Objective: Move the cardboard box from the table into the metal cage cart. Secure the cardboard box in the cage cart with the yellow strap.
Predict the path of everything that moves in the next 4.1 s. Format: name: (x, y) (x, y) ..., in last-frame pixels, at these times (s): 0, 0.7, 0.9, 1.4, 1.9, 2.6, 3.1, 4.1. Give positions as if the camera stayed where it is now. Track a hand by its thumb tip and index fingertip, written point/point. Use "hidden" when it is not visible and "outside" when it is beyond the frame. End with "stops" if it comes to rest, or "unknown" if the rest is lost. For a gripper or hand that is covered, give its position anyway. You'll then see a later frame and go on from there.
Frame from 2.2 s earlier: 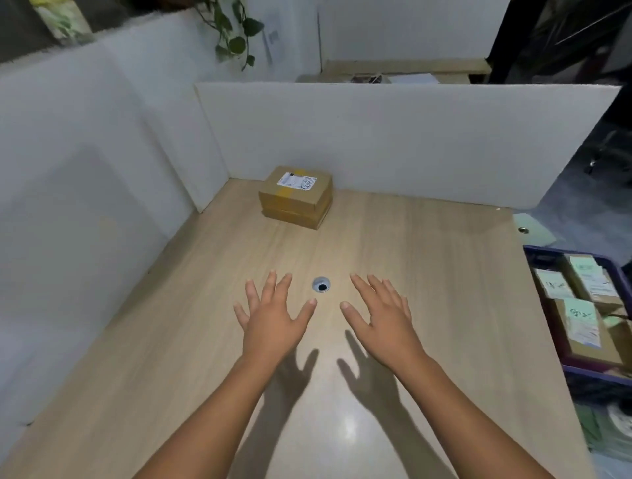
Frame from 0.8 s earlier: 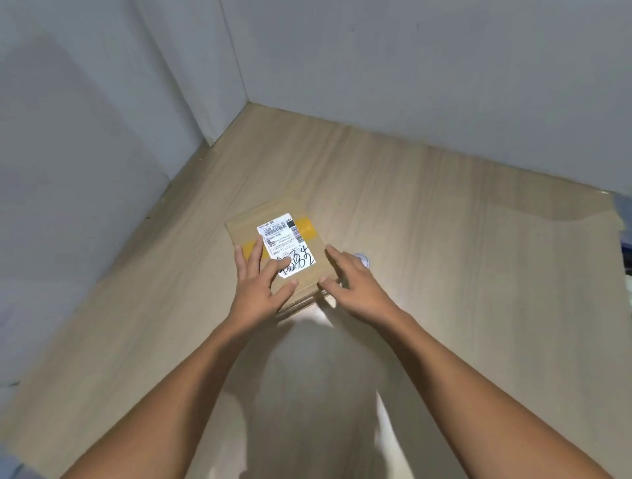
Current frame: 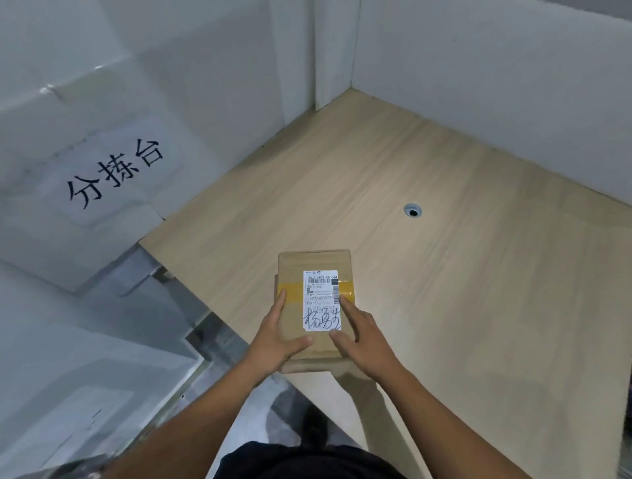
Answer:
cardboard box with yellow tape and white label: (316, 306) outside outside outside outside outside outside outside
left hand: (317, 339)/(284, 290) outside outside outside outside outside outside unknown
right hand: (330, 331)/(339, 293) outside/(58, 473) outside outside outside outside outside outside

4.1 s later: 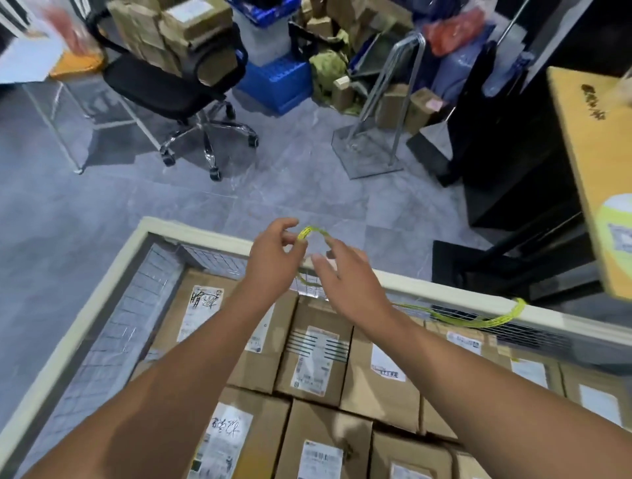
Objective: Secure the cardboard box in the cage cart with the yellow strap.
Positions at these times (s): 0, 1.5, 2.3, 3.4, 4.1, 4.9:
yellow strap: (405, 306) (271, 365) (249, 364) (346, 341) (397, 309) (568, 351)
left hand: (304, 240)/(299, 222) outside outside outside (539, 302)/(513, 289) (623, 457)/outside
right hand: (317, 255)/(325, 242) (170, 477)/outside outside (346, 478)/(356, 410) outside (617, 378)/(588, 381)

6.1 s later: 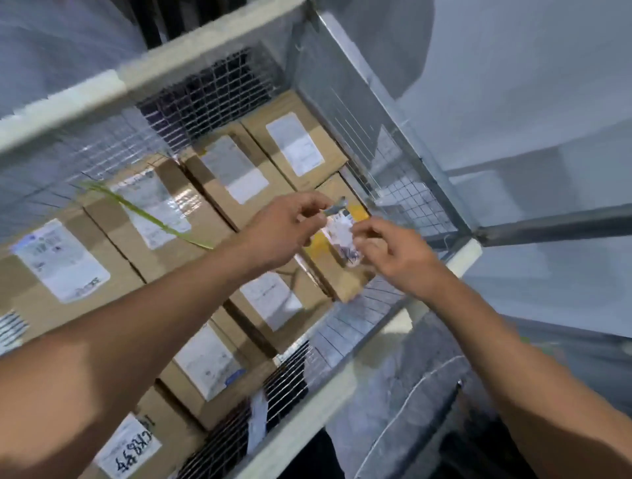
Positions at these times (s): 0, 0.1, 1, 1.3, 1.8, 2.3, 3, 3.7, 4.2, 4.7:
yellow strap: (148, 215) (181, 223) (251, 224) (260, 223) (251, 224) (261, 224) (260, 227) stops
left hand: (324, 216)/(333, 214) (349, 233)/(350, 230) (391, 255)/(389, 257) (396, 260)/(397, 261) (380, 262)/(383, 265) (387, 255)/(387, 258) (403, 258)/(400, 258) (394, 256)/(396, 257) (395, 262)/(396, 265) (394, 260)/(392, 261)
right hand: (356, 240)/(350, 232) (402, 235)/(400, 221) (450, 250)/(453, 224) (452, 252)/(448, 225) (458, 249)/(443, 226) (462, 243)/(448, 227) (456, 257)/(449, 228) (460, 256)/(450, 227) (462, 254)/(450, 229) (457, 262)/(449, 230)

